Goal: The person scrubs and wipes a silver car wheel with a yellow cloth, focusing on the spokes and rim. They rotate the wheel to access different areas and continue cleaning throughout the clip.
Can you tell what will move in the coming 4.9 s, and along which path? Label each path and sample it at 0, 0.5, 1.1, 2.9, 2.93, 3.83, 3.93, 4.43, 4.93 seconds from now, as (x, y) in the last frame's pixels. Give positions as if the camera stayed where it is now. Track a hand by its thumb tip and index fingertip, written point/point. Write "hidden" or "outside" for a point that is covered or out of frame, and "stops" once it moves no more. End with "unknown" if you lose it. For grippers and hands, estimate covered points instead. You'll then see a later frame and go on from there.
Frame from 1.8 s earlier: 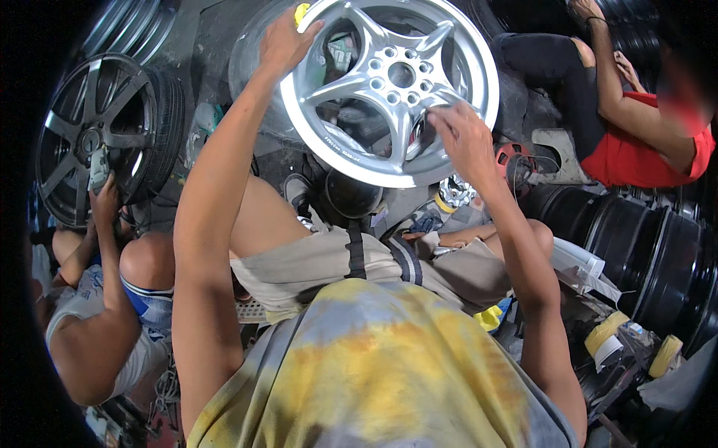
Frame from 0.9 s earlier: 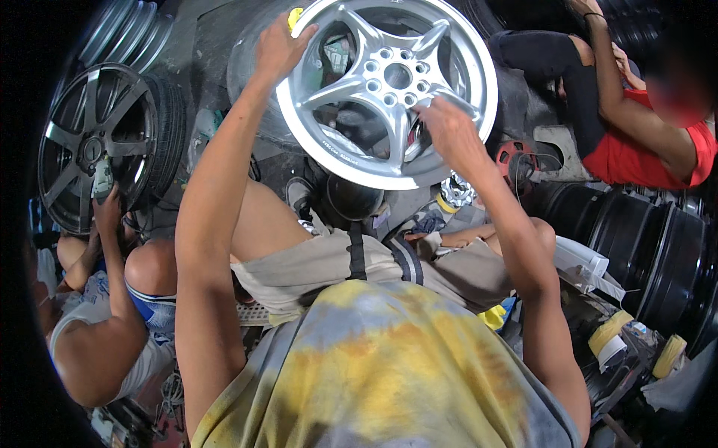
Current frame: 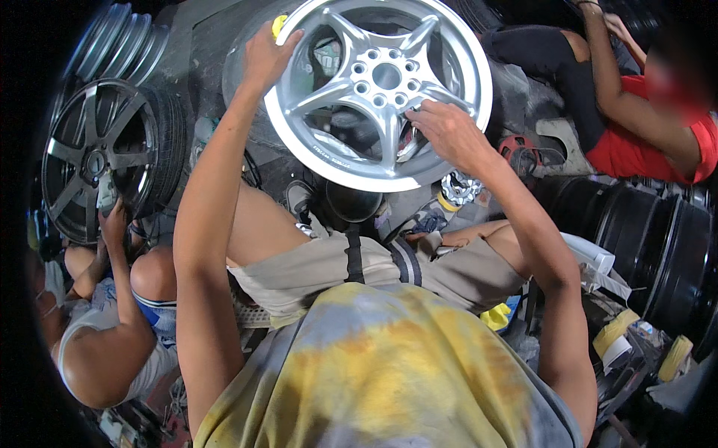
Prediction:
yellow cloth: (279, 25) (280, 23) (280, 25) (282, 24) (281, 24) (285, 16) (301, 12) (391, 130) (358, 64)
small dark sandpaper piece: (412, 111) (420, 100) (440, 111) (423, 116) (426, 111) (427, 119) (425, 112) (437, 162) (404, 159)
left hand: (304, 31)/(281, 24) (305, 30)/(281, 28) (305, 32)/(282, 26) (306, 31)/(285, 26) (307, 31)/(285, 26) (305, 18)/(280, 10) (321, 20)/(300, 8) (367, 160)/(401, 140) (332, 81)/(358, 63)
right hand: (424, 124)/(411, 111) (426, 117)/(419, 94) (432, 100)/(435, 104) (409, 111)/(419, 123) (413, 107)/(423, 119) (409, 112)/(420, 123) (408, 107)/(417, 119) (423, 158)/(434, 155) (399, 170)/(403, 152)

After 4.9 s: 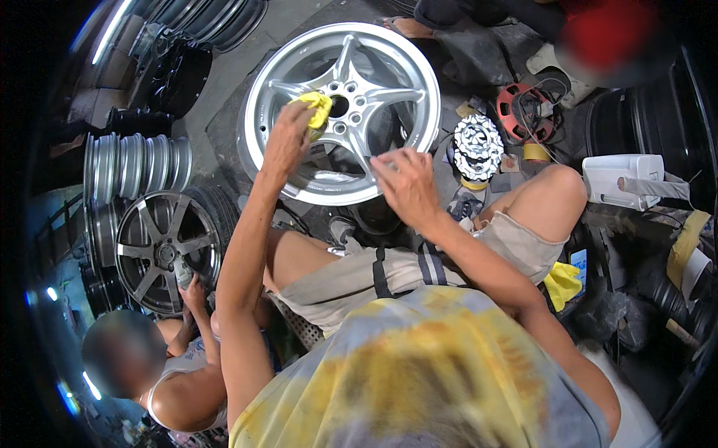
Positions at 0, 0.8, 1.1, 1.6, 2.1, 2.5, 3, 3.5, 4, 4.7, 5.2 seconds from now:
yellow cloth: (315, 109) (295, 130) (294, 131) (295, 126) (299, 128) (306, 124) (307, 123) (306, 121) (307, 122) (300, 120) (324, 112)
small dark sandpaper piece: (381, 164) (373, 171) (371, 171) (372, 164) (373, 158) (374, 153) (367, 141) (360, 129) hidden hidden hidden
left hand: (304, 132)/(314, 108) (291, 138)/(296, 127) (292, 138)/(297, 128) (294, 135)/(298, 127) (297, 134)/(301, 126) (306, 130)/(308, 127) (309, 128)/(309, 127) (309, 128)/(309, 130) (309, 126)/(307, 130) (300, 120)/(301, 121) (331, 133)/(332, 109)
right hand: (382, 174)/(377, 158) (373, 183)/(371, 164) (372, 181)/(369, 162) (365, 165)/(362, 146) (375, 158)/(369, 151) (390, 171)/(383, 163) (382, 146)/(360, 141) (358, 133)/(352, 122) (390, 164)/(371, 162) (376, 165)/(367, 149) (376, 176)/(370, 161)

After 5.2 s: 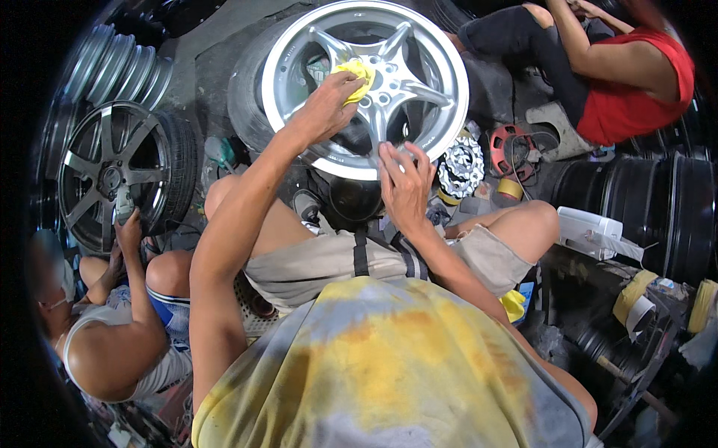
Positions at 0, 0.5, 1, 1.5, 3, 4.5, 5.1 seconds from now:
yellow cloth: (356, 78) (365, 98) (328, 133) (350, 146) (287, 79) (291, 85) (288, 85)
small dark sandpaper piece: hidden (393, 155) (456, 149) (413, 145) (401, 127) (400, 118) (401, 147)
left hand: (353, 101)/(364, 80) (364, 125)/(381, 103) (337, 158)/(339, 156) (386, 141)/(361, 140) (288, 34)/(284, 47) (296, 39)/(287, 50) (297, 36)/(287, 52)
right hand: (383, 160)/(383, 143) (390, 167)/(388, 157) (462, 143)/(456, 140) (396, 141)/(408, 139) (389, 123)/(401, 128) (388, 119)/(400, 123) (387, 135)/(397, 136)

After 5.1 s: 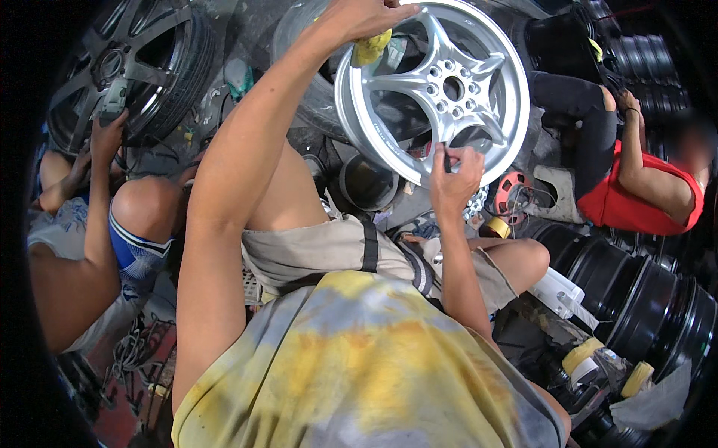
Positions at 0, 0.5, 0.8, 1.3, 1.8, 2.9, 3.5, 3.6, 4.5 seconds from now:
silver five-spoke car wheel: (447, 91) (448, 91) (447, 89) (447, 89) (447, 89) (439, 84) (435, 83) stops
yellow cloth: (370, 47) (369, 54) (414, 53) (446, 109) (432, 162) (310, 108) outside stops
small dark sandpaper piece: (448, 161) (459, 141) (446, 168) (445, 163) (518, 176) (518, 120) (510, 173) (505, 154) (452, 118)
left hand: (415, 8)/(387, 14) (418, 16)/(393, 20) (451, 22)/(435, 34) (444, 122)/(457, 105) (401, 184)/(422, 181) (348, 88)/(326, 96) (394, 3)/(360, 4) outside/(355, 5) (391, 1)/(354, 6)
right hand: (439, 144)/(448, 149) (445, 131)/(455, 140) (433, 153)/(447, 160) (439, 162)/(451, 162) (517, 167)/(519, 172) (522, 108)/(514, 110) (511, 171)/(505, 165) (507, 161)/(506, 149) (451, 137)/(453, 119)

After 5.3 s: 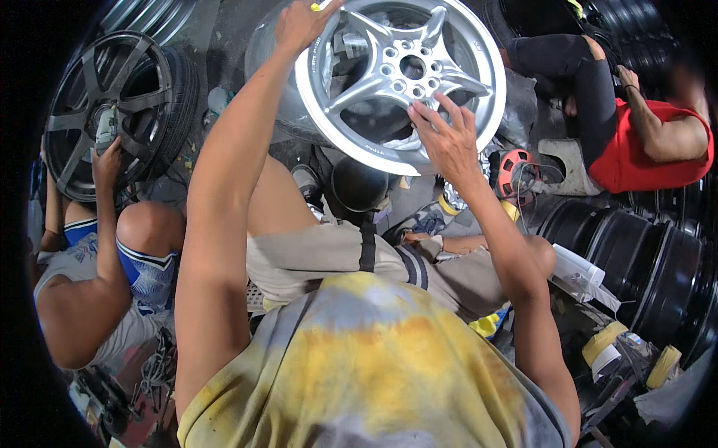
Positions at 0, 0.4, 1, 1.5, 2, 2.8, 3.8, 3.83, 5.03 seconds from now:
small dark sandpaper piece: hidden hidden hidden hidden hidden (421, 108) (417, 107) (419, 111) (408, 90)
right hand: (420, 132)/(410, 113) (414, 123)/(400, 104) (419, 123)/(403, 105) (411, 122)/(404, 103) (405, 123)/(400, 109) (413, 110)/(425, 106) (408, 109)/(420, 107) (410, 112)/(423, 110) (394, 100)/(408, 91)

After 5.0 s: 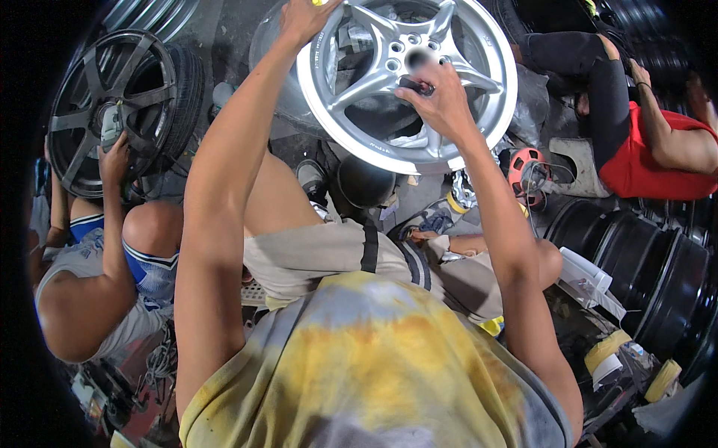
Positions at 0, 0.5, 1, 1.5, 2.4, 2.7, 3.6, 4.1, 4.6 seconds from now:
yellow cloth: (319, 2) (314, 4) (319, 6) outside outside (394, 64) (318, 125) (329, 142) (333, 137)
small dark sandpaper piece: (415, 85) (426, 95) (414, 104) (405, 104) (464, 141) (480, 147) (430, 114) (426, 110) (434, 96)
left hand: outside (337, 1)/outside (341, 1)/(319, 2) (346, 1)/outside outside (390, 95)/(402, 73) (340, 109)/(323, 104) (335, 107)/(343, 97) (342, 102)/(357, 90)
right hand: (401, 95)/(415, 86) (412, 105)/(426, 98) (412, 108)/(415, 99) (413, 109)/(418, 102) (456, 141)/(473, 143) (475, 145)/(478, 139) (424, 133)/(427, 115) (417, 124)/(420, 110) (437, 102)/(437, 95)

